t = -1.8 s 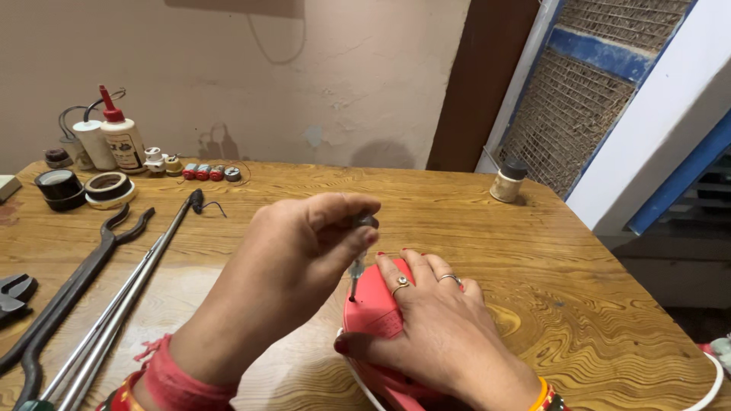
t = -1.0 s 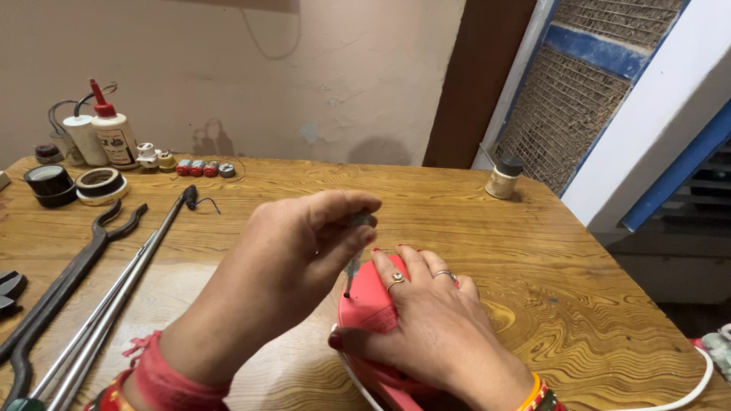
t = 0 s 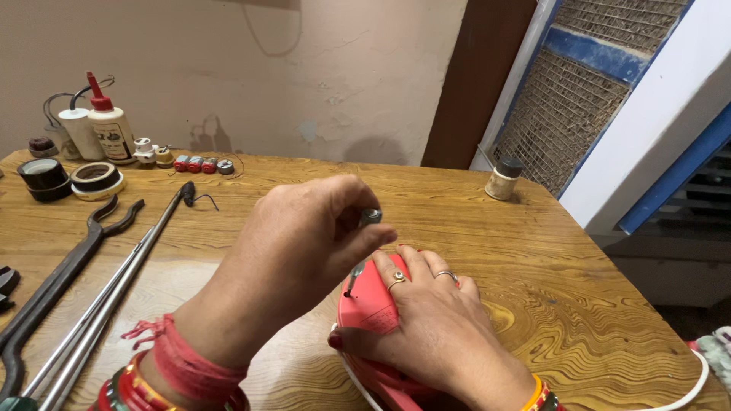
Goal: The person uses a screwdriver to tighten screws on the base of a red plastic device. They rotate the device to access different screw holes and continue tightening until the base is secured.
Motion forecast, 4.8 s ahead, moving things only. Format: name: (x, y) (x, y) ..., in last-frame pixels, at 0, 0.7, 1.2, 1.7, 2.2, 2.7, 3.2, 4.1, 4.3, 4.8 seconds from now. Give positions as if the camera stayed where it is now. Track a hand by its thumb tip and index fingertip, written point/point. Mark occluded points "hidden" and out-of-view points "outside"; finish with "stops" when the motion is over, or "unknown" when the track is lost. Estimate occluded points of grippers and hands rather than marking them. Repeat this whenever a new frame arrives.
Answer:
clear-handled screwdriver: (360, 261) (349, 250) (355, 248) (360, 247) (349, 249) (347, 249) (354, 257) (361, 257) (366, 233) (357, 247)
left hand: (387, 238)/(366, 219) (364, 223)/(360, 199) (377, 218)/(381, 205) (390, 229)/(355, 209) (353, 213)/(368, 174) (379, 217)/(362, 193) (373, 237)/(370, 210) (389, 244)/(358, 228) (393, 237)/(351, 215) (380, 240)/(342, 224)
right hand: (334, 344)/(377, 256) (339, 339)/(382, 262) (335, 338)/(381, 264) (336, 340)/(381, 254) (339, 339)/(380, 253) (346, 338)/(382, 261) (336, 341)/(378, 258) (335, 339)/(379, 255) (343, 335)/(383, 274) (336, 336)/(380, 257)

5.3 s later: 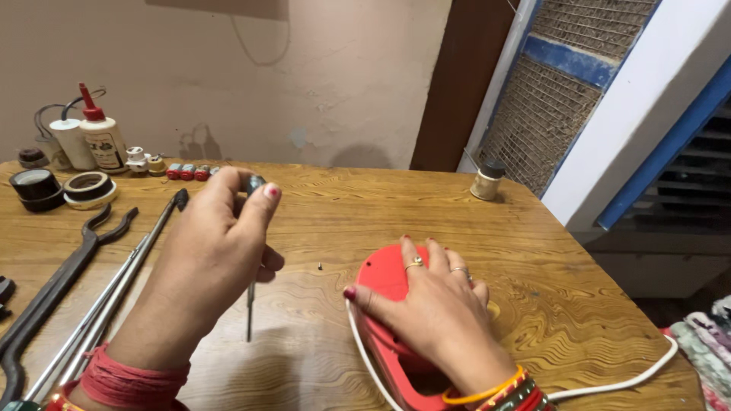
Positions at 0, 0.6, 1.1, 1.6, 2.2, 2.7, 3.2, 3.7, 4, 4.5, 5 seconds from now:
clear-handled screwdriver: (251, 253) (338, 317) (319, 282) (323, 281) (337, 262) (330, 255) (320, 258) (323, 256) (318, 254) (302, 245) (282, 261)
red plastic extension cord reel: (407, 305) (412, 310) (393, 298) (381, 290) (379, 266) (380, 265) (381, 267) (374, 264) (376, 259) (370, 251) (364, 257)
white power cord: (594, 390) (594, 390) (594, 390) (594, 390) (594, 378) (529, 369) (546, 375) (581, 356) stops
left hand: (268, 192)/(269, 205) (382, 355)/(351, 318) (351, 299)/(345, 300) (362, 287)/(321, 285) (363, 269)/(320, 258) (358, 275)/(320, 256) (347, 281)/(322, 246) (341, 274)/(313, 279) (347, 259)/(324, 259) (338, 238)/(306, 275) (323, 244)/(303, 281)
right hand: (353, 294)/(413, 245) (441, 244)/(425, 250) (436, 261)/(446, 250) (428, 260)/(444, 247) (435, 379)/(433, 365) (345, 402)/(336, 393) (310, 371)/(330, 363) (414, 292)/(420, 283) (426, 283)/(414, 282) (399, 297)/(400, 267) (379, 316)/(398, 264)

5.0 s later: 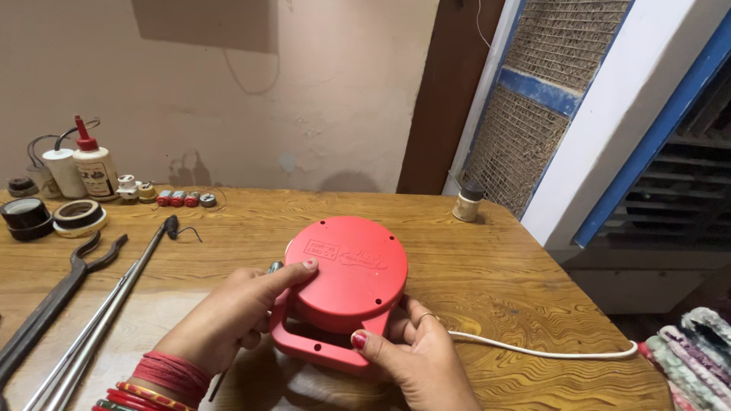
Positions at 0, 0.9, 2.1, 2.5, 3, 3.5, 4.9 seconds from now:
clear-handled screwdriver: (265, 283) (255, 285) (299, 277) (233, 210) (267, 232) (306, 241) (314, 258)
red plastic extension cord reel: (345, 277) (329, 324) (353, 334) stops
white power cord: (531, 352) (531, 335) (504, 304) stops
left hand: (305, 266)/(286, 303) (290, 285)/(284, 314) (327, 289)/(293, 297) (250, 201)/(240, 191) (273, 202)/(254, 165) (316, 220)/(303, 186) (333, 228)/(318, 221)
right hand: (360, 335)/(379, 283) (431, 309)/(432, 305) (348, 317)/(361, 266) (346, 326)/(361, 265) (309, 342)/(342, 262) (313, 349)/(346, 275) (306, 351)/(342, 273)

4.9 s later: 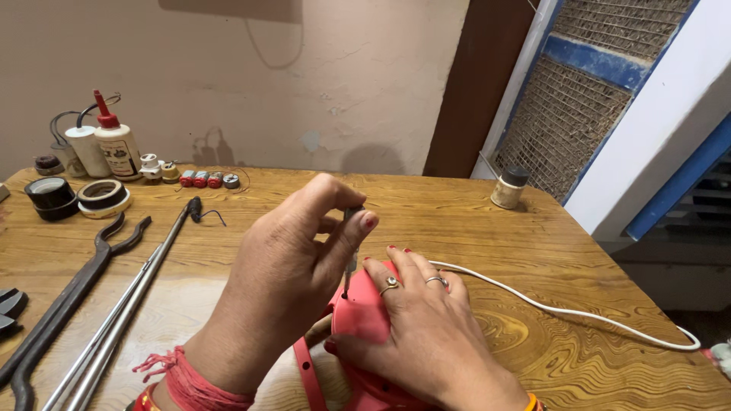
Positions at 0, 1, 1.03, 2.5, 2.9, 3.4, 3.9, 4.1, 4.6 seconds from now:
clear-handled screwdriver: (349, 251) (338, 256) (342, 259) (356, 246) (347, 287) (355, 255) (372, 222) stops
left hand: (372, 218)/(355, 209) (358, 214)/(339, 206) (364, 215)/(347, 202) (383, 218)/(362, 208) (377, 219)/(365, 195) (363, 223)/(366, 194) (388, 231)/(372, 196) (394, 240)/(381, 218) (390, 233)/(380, 210)
right hand: (336, 346)/(374, 263) (339, 349)/(376, 267) (339, 350)/(374, 270) (333, 351)/(367, 277) (332, 349)/(368, 279) (332, 351)/(370, 274) (333, 354)/(370, 277) (328, 351)/(363, 273) (330, 351)/(370, 273)

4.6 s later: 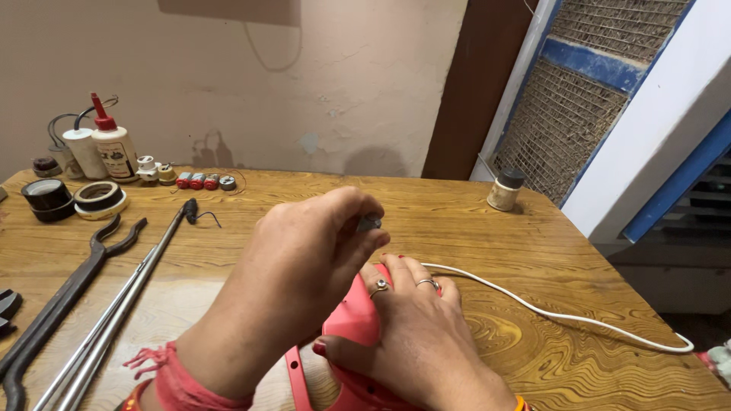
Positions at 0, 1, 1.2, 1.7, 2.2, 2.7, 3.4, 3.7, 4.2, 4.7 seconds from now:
clear-handled screwdriver: (365, 226) hidden hidden (350, 248) (343, 258) (331, 247) (329, 256) (328, 259) (334, 240) (340, 222)
left hand: (383, 235)/(373, 212) (382, 228)/(367, 211) (373, 234)/(369, 208) (392, 242)/(373, 206) (361, 238)/(364, 213) (368, 238)/(351, 200) (355, 234)/(368, 210) (349, 231)/(343, 199) (355, 228)/(371, 194) (357, 228)/(356, 196)
right hand: (324, 352)/(365, 274) (318, 360)/(365, 278) (323, 364)/(371, 292) (317, 359)/(360, 274) (321, 360)/(361, 274) (322, 360)/(359, 269) (324, 357)/(366, 273) (322, 356)/(362, 268) (317, 359)/(362, 265) (319, 358)/(363, 277)

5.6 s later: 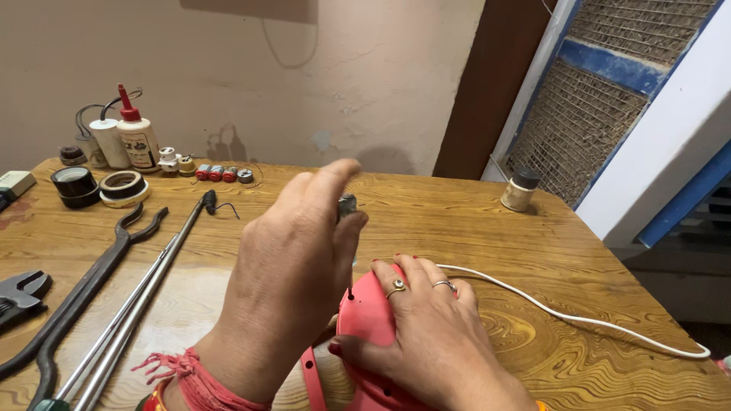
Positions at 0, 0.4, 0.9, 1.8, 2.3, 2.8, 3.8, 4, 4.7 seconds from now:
clear-handled screwdriver: (348, 245) (363, 221) (361, 264) (358, 253) (361, 255) (359, 236) (357, 247) (361, 267) (354, 257)
left hand: (359, 215)/(350, 171) (384, 222)/(366, 207) (380, 238)/(385, 216) (367, 220)/(378, 191) (381, 211)/(384, 186) (383, 231)/(375, 199) (393, 229)/(380, 200) (379, 220)/(388, 197) (371, 217)/(366, 196)

